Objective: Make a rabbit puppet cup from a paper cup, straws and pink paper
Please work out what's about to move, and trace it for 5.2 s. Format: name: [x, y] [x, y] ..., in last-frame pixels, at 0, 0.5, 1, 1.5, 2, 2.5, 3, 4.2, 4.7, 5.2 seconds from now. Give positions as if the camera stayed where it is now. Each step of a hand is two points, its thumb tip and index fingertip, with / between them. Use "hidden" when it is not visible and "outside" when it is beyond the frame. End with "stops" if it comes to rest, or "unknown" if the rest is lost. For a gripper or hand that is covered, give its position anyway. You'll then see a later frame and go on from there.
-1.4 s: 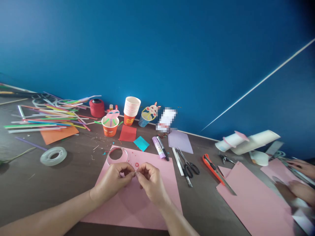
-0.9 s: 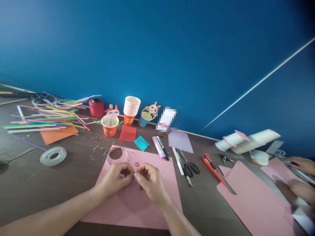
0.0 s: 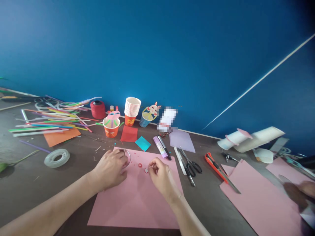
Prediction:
thin double-sided tape roll: [122, 157] [138, 160] [132, 162] [133, 163] [132, 161] [132, 161] [132, 160] [130, 164] [130, 167] [98, 138]
left hand: [122, 168]/[124, 167] [137, 169]/[136, 170] [137, 174]/[137, 175] [136, 174]/[138, 174] [132, 174]/[136, 175] [133, 174]/[136, 176] [133, 174]/[134, 177] [131, 175]/[131, 180] [129, 176]/[130, 181] [103, 144]/[101, 148]
right hand: [151, 167]/[150, 168] [145, 172]/[144, 159] [144, 173]/[139, 166] [144, 175]/[143, 178] [142, 175]/[140, 177] [141, 177]/[141, 177] [141, 176]/[140, 177] [138, 180]/[138, 189] [138, 181]/[135, 186] [155, 164]/[156, 163]

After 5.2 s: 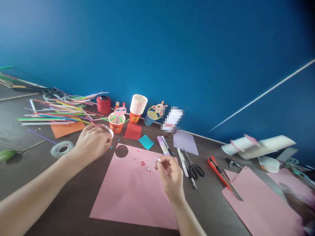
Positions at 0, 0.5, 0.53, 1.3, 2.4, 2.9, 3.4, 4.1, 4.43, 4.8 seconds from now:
thin double-sided tape roll: [103, 133] [95, 137] stops
small white piece of tape with backing: [159, 161] [148, 153] [148, 153] [157, 154] [145, 165] [146, 165] [146, 167] stops
left hand: [108, 139]/[106, 143] [129, 155]/[129, 157] [132, 159]/[132, 160] [138, 165]/[140, 166] [145, 164]/[145, 168] [145, 164]/[146, 168] [145, 164]/[145, 169] [145, 165]/[146, 170] [145, 166]/[146, 171] [143, 167]/[146, 171]
right hand: [159, 163]/[160, 162] [150, 166]/[149, 155] [150, 165]/[149, 155] [157, 162]/[158, 156] [147, 165]/[147, 169] [147, 165]/[148, 170] stops

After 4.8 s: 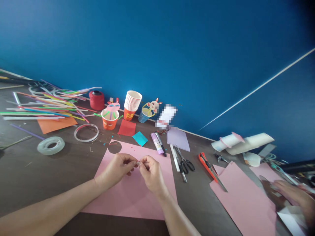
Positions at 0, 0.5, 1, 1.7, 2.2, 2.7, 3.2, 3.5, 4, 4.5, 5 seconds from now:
right hand: [140, 162]/[141, 167] [140, 162]/[142, 167] [144, 160]/[144, 154] [139, 160]/[138, 165] [140, 162]/[139, 161] [138, 160]/[138, 165] stops

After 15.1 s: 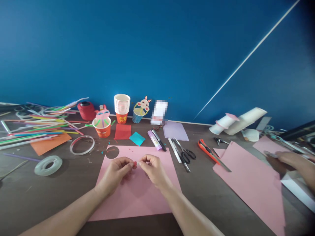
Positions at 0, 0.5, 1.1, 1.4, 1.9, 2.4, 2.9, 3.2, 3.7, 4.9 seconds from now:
small red paper cutout: [135, 164] [136, 165] [132, 158] [130, 158] [127, 165] [128, 157] [118, 148] [113, 131] [113, 120] [114, 121]
small white piece of tape with backing: [139, 163] [138, 164] [148, 153] [147, 172] [147, 172] [147, 172] [147, 172] [147, 172] hidden hidden
left hand: [133, 163]/[134, 167] [137, 166]/[135, 168] [130, 158]/[129, 163] [128, 159]/[129, 160] [127, 164]/[129, 167] [127, 157]/[129, 159] [118, 146]/[119, 149] [95, 136]/[95, 134] [97, 119]/[97, 106] unknown
right hand: [140, 162]/[140, 166] [140, 163]/[138, 165] [152, 153]/[148, 155] [150, 158]/[146, 148] [128, 161]/[128, 163] [131, 155]/[133, 159] [119, 145]/[121, 148] [113, 130]/[116, 132] [113, 121]/[115, 122] [113, 121]/[116, 121]

